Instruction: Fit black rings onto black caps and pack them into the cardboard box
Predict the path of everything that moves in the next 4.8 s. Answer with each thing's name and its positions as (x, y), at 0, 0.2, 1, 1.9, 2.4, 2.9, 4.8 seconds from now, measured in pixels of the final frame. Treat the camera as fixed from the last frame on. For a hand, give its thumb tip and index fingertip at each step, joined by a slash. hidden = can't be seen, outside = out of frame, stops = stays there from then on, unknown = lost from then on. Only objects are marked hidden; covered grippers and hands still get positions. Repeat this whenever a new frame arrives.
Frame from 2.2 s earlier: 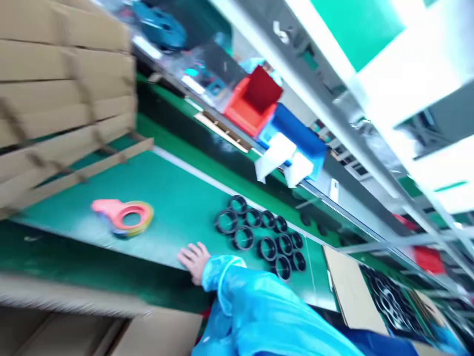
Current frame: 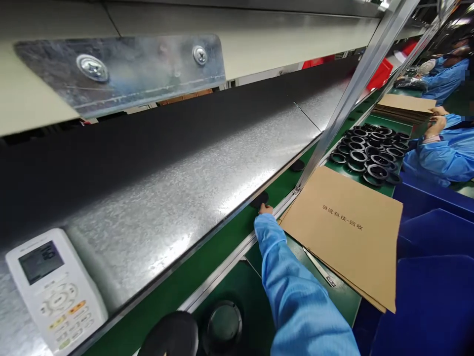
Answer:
round black vent cap: hidden (261, 199) (272, 302) hidden hidden hidden (251, 343)

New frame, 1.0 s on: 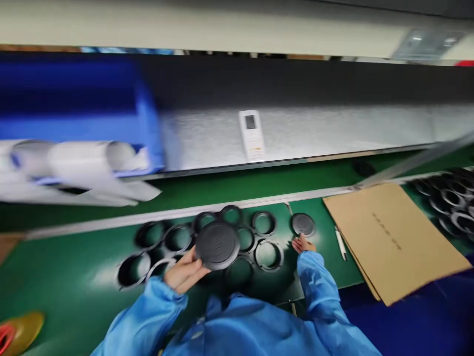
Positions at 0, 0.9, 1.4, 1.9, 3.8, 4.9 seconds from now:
round black vent cap: (217, 244) outside outside outside (167, 287) hidden
round black vent cap: (303, 224) (256, 317) (256, 317) (256, 317) (298, 221) outside
left hand: (199, 265)/(208, 239) outside outside outside (163, 306)/(167, 284) outside/(112, 341)
right hand: (302, 233)/(301, 241) outside outside outside (296, 224)/(292, 230) (115, 344)/(112, 347)

